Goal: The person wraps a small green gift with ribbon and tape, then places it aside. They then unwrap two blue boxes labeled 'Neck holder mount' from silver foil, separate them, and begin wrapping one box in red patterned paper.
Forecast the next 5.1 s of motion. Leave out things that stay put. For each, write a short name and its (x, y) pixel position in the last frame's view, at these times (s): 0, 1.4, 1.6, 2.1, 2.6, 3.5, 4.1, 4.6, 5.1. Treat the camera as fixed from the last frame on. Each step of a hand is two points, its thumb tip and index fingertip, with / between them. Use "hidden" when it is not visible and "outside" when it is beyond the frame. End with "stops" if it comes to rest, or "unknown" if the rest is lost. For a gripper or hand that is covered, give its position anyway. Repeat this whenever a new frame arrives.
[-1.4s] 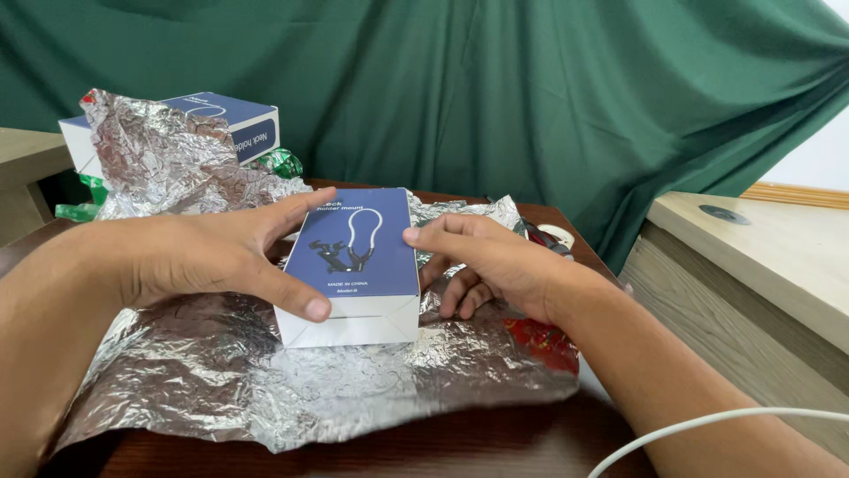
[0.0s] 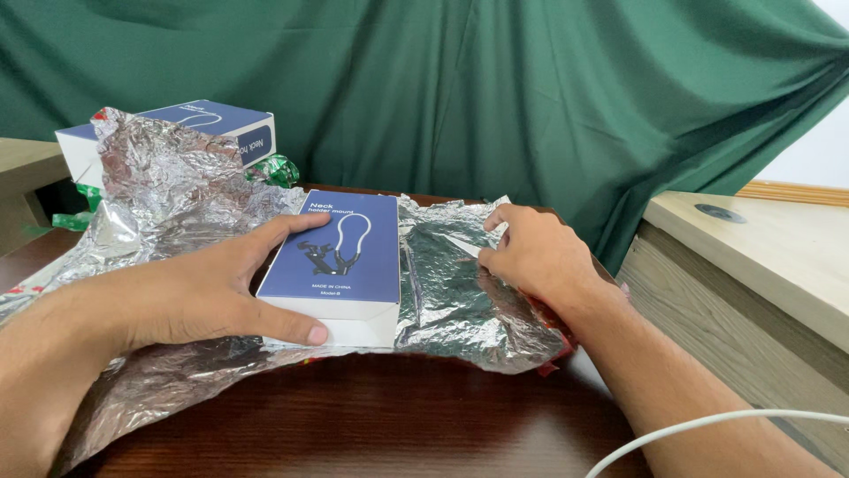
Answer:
small blue and white box: (334, 266) (335, 262) (338, 260) (372, 260) (387, 263) (358, 266) (349, 255) (342, 246) (342, 246)
red patterned foil wrapping paper: (252, 272) (254, 277) (258, 291) (289, 313) (297, 316) (276, 323) (276, 313) (276, 297) (281, 294)
left hand: (326, 340)/(321, 224) (329, 335)/(318, 221) (334, 335)/(316, 216) (361, 330)/(332, 218) (380, 334)/(345, 222) (389, 298)/(337, 220) (358, 305)/(354, 213) (341, 193)/(348, 215) (373, 153)/(357, 181)
right hand: (484, 262)/(491, 231) (532, 296)/(543, 257) (530, 274)/(518, 242) (542, 190)/(532, 145) (529, 177)/(523, 112) (477, 231)/(461, 195) (418, 215)/(409, 204) (416, 207)/(393, 193) (400, 219)/(407, 193)

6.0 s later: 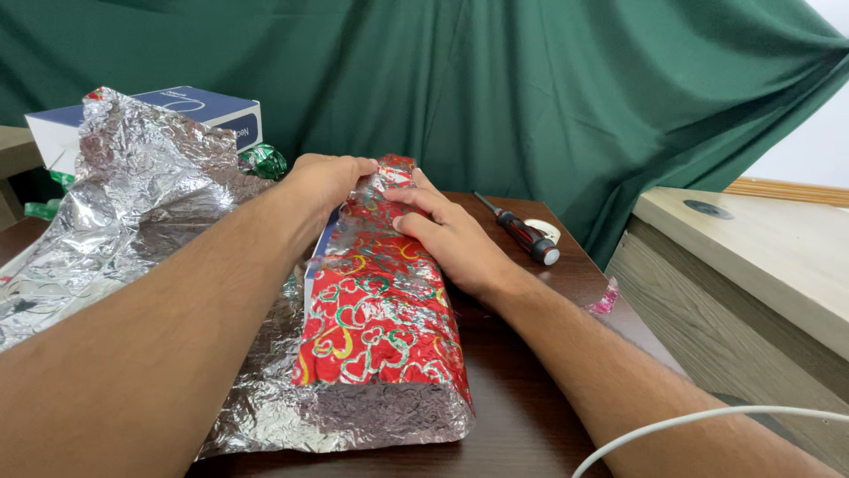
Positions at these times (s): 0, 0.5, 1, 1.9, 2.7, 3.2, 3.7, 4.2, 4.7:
red patterned foil wrapping paper: (285, 295) (294, 302) (296, 298) (303, 292) stops
left hand: (375, 160)/(370, 174) (367, 163)/(366, 178) (401, 173)/(372, 182) (391, 183)/(368, 182) (400, 170)/(381, 169) (402, 177)/(380, 174) (390, 178)/(373, 179) (387, 186)/(371, 186) (375, 183)/(371, 176)
right hand: (401, 223)/(383, 199) (396, 226)/(391, 194) (398, 218)/(393, 197) (401, 224)/(400, 187) (414, 219)/(415, 199) (423, 201)/(429, 189) (416, 213)/(423, 189) stops

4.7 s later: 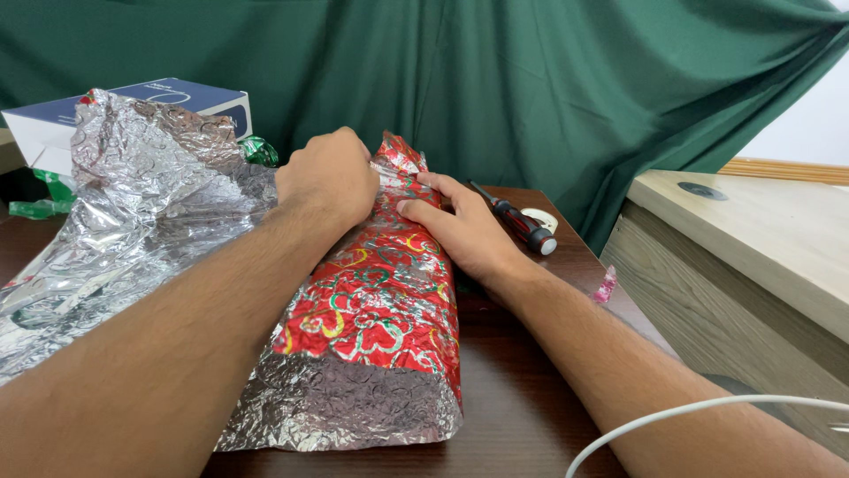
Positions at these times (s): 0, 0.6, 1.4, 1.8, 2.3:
red patterned foil wrapping paper: (299, 289) (279, 290) (278, 292) (282, 285) (285, 283)
left hand: (367, 173)/(362, 166) (343, 168)/(334, 177) (342, 171)/(326, 184) (428, 194)/(366, 192) (397, 192)/(370, 202)
right hand: (404, 205)/(414, 180) (403, 203)/(414, 180) (402, 204)/(409, 180) (405, 209)/(399, 188) (405, 206)/(413, 187)

